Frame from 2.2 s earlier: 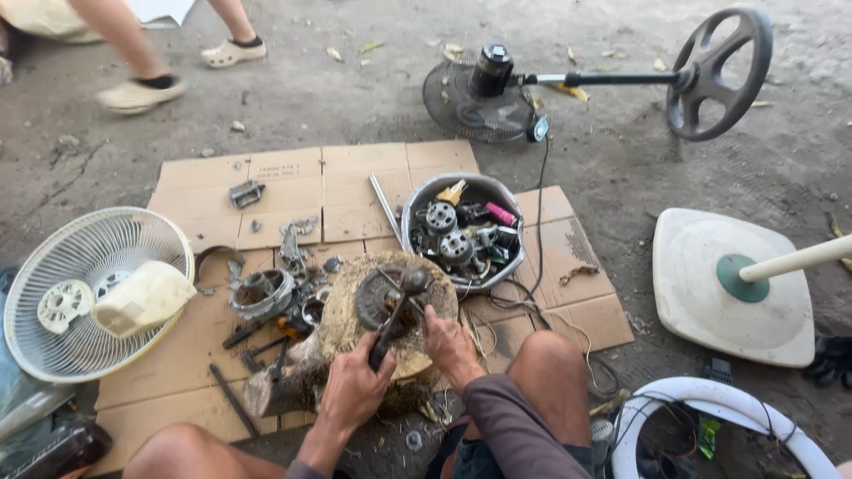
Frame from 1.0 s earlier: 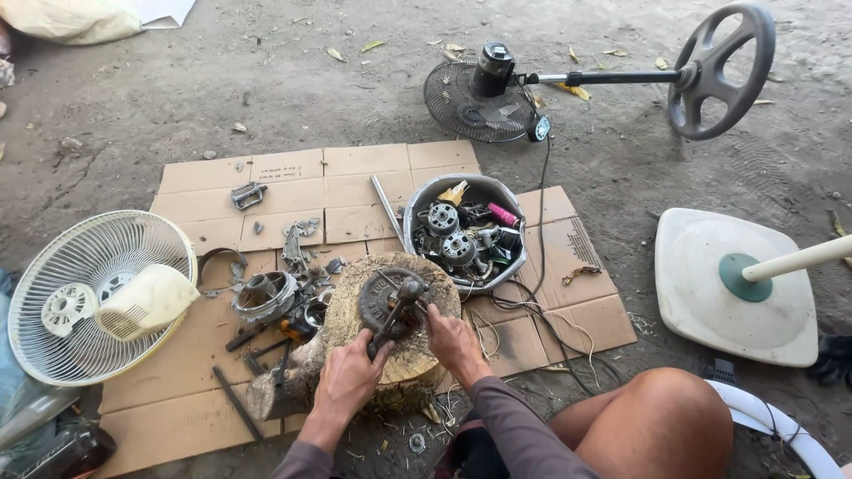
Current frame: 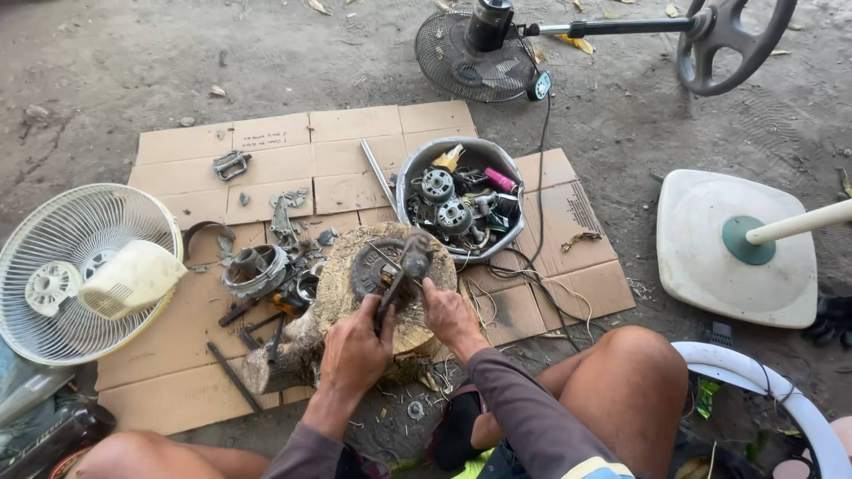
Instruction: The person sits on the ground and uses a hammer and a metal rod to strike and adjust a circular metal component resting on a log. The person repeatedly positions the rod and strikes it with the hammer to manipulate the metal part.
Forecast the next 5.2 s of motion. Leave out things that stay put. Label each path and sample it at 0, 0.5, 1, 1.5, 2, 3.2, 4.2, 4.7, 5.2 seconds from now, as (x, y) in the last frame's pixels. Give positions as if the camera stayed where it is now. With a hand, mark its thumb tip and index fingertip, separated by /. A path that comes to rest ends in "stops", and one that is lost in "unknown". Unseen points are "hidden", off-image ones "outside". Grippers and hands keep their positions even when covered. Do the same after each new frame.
hammer with dark handle: (399, 279) (395, 281) (397, 279) (381, 278) (348, 272) (331, 291) stops
flat metal blade: (395, 265) (402, 266) (397, 260) (404, 267) (400, 259) (399, 262) (392, 232) (389, 242) (394, 227)
round motor part with copper coils: (390, 274) (390, 274) (390, 274) (390, 274) (390, 274) (390, 272) (380, 257) (379, 261) (383, 250)
left hand: (388, 313)/(383, 313) (388, 316)/(384, 309) (390, 310)/(384, 309) (375, 310)/(372, 305) (348, 301)/(350, 305) (408, 284)/(374, 249) (410, 317)/(396, 289) unknown
right hand: (426, 292)/(428, 292) (429, 288)/(430, 289) (424, 288)/(425, 282) (428, 289)/(432, 292) (423, 293)/(427, 286) (420, 289)/(424, 286) (395, 270)/(398, 246) (395, 277)/(399, 253) (395, 263)/(399, 245)

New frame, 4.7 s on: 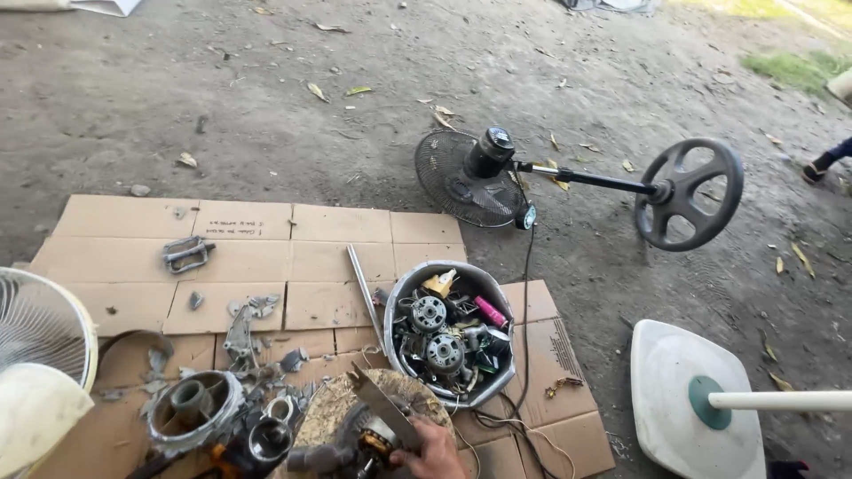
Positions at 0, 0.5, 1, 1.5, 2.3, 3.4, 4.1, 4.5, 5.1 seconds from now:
flat metal blade: (386, 410) (399, 398) (372, 412) (375, 400) (417, 413) (395, 410) (388, 419) (387, 418) (382, 414)
round motor part with copper coils: (375, 439) (385, 440) (370, 460) (367, 434) (378, 437) (381, 444) (378, 442) (378, 439) (369, 441)
right hand: (391, 460)/(397, 426) (396, 448)/(402, 420) (381, 461)/(392, 432) (379, 457)/(395, 436) (408, 458)/(423, 441) (413, 452)/(416, 442) (409, 456)/(414, 453) (408, 457)/(413, 452) (402, 458)/(405, 453)

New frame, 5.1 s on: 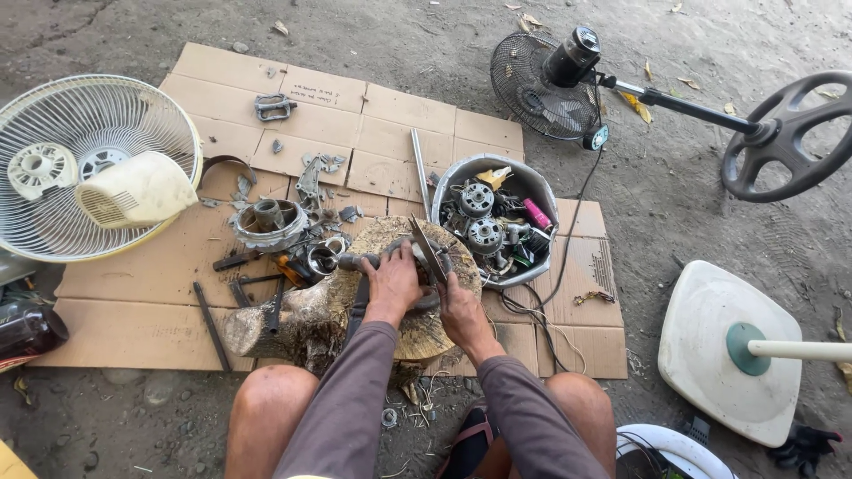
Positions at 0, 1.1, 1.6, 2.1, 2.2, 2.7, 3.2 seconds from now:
hammer with dark handle: (359, 295) (360, 281) (484, 272) (442, 283) (434, 286) (438, 291) (452, 291)
left hand: (425, 288)/(404, 243) (342, 301)/(324, 294) (403, 284)/(393, 287) (404, 298)/(399, 298) (399, 300)/(394, 301) (407, 305)/(400, 305) (409, 313)/(400, 313)

